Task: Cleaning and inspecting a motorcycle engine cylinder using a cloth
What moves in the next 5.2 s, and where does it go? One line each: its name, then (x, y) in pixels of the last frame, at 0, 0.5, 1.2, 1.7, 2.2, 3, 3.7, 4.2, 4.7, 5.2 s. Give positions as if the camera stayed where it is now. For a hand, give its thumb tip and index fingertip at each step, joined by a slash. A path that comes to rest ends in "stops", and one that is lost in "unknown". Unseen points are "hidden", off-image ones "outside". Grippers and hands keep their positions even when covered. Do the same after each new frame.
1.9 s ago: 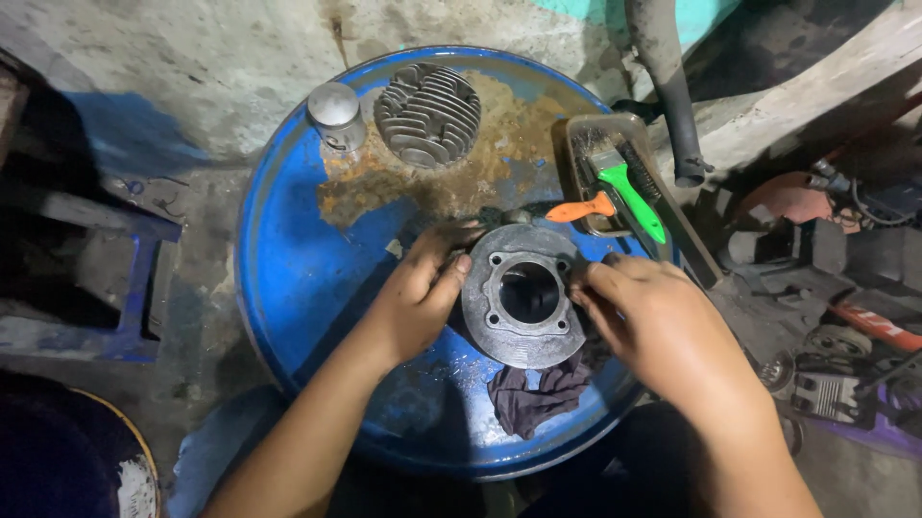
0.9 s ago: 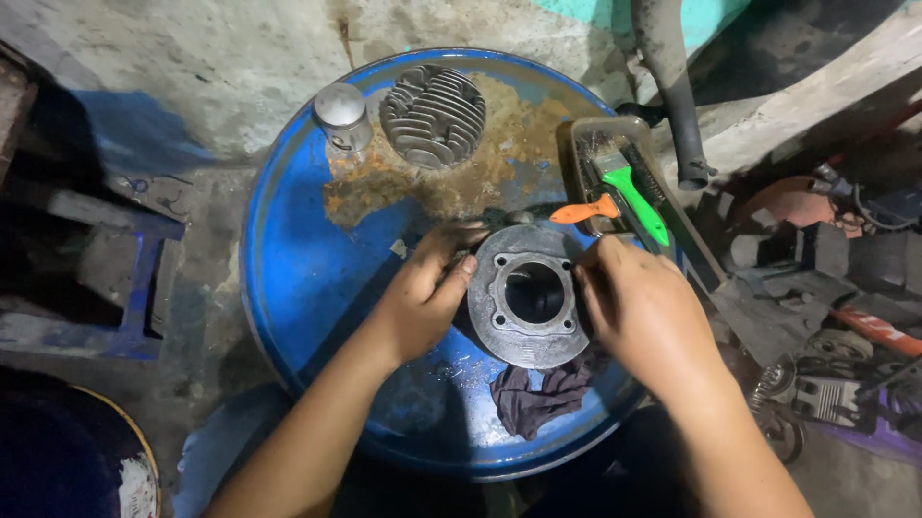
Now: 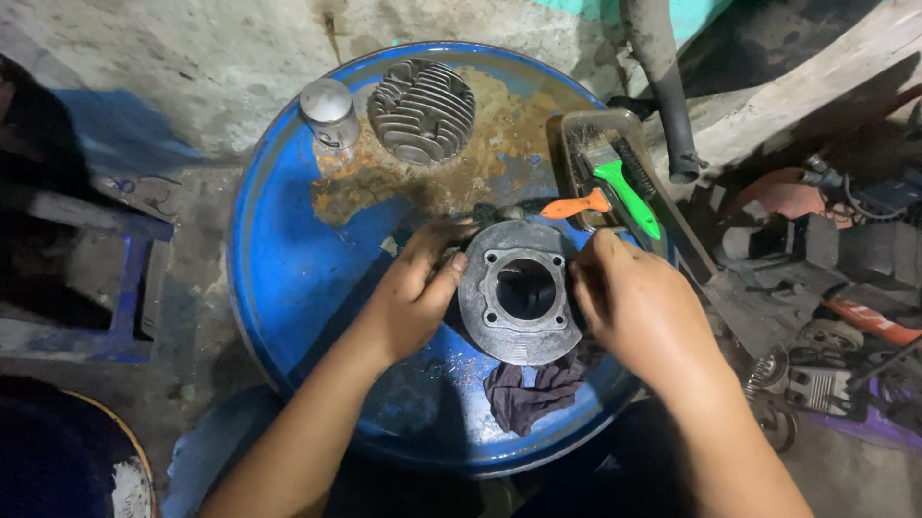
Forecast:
right hand: (576, 286)/(593, 269) (578, 288)/(595, 276) (567, 278)/(586, 266) (576, 284)/(597, 273) (578, 304)/(591, 292) (583, 310)/(591, 290) (574, 285)/(591, 272) (580, 306)/(587, 302) (574, 285)/(588, 278) (570, 266)/(584, 260)

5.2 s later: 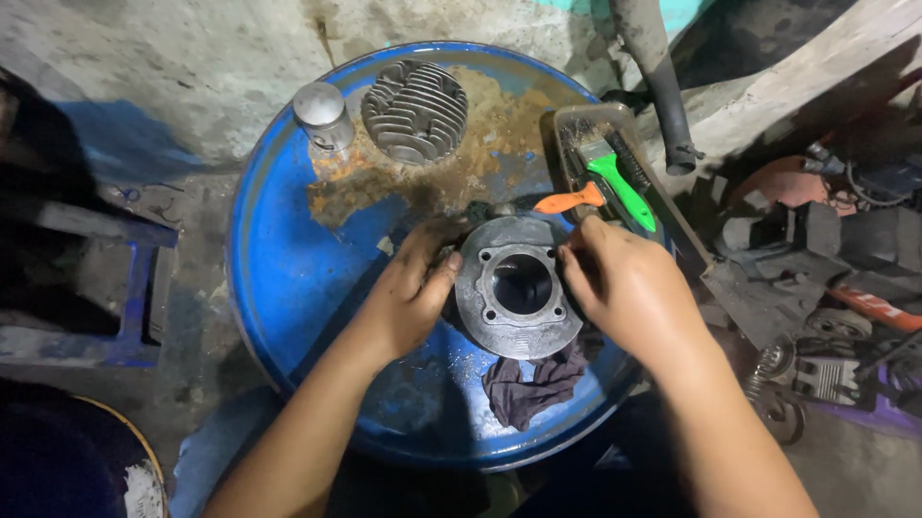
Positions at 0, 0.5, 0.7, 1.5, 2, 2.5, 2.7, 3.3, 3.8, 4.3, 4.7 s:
right hand: (564, 261)/(577, 255) (565, 267)/(582, 259) (567, 286)/(577, 274) (572, 288)/(579, 283) (568, 252)/(574, 237) (559, 274)/(559, 254) (553, 273)/(553, 260) (579, 262)/(571, 252) (567, 268)/(561, 230) (565, 250)/(555, 228) (568, 254)/(558, 234)

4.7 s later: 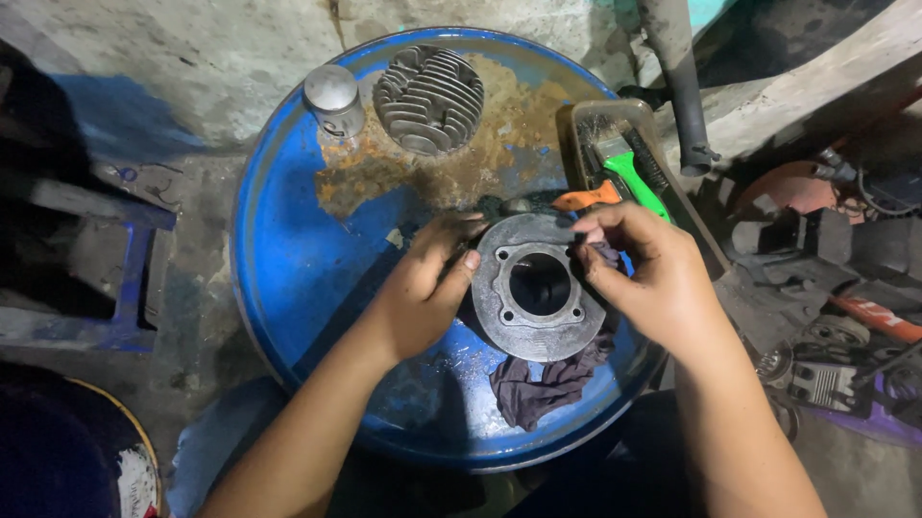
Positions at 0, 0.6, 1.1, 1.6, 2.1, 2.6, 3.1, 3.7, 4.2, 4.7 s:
right hand: (586, 254)/(577, 234) (582, 260)/(575, 227) (580, 246)/(577, 206) (574, 258)/(566, 214) (570, 258)/(567, 223) (584, 254)/(587, 218) (573, 270)/(572, 219) (575, 255)/(585, 257) (572, 253)/(576, 248) (584, 270)/(573, 246)

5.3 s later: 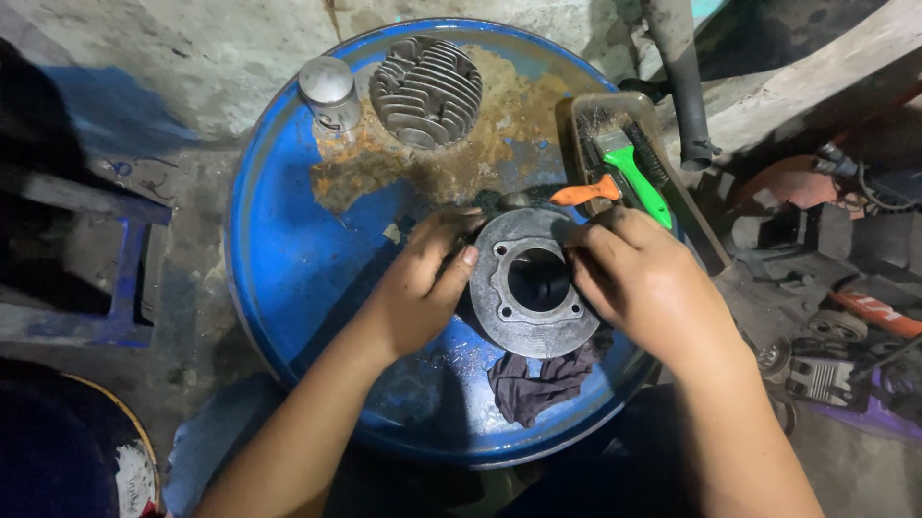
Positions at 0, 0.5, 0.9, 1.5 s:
small dark abrasive scrap: (565, 245) (561, 243) (563, 243) (584, 242)
right hand: (572, 260)/(572, 237) (572, 247)/(580, 243) (572, 253)/(573, 241) (602, 238)/(602, 236)

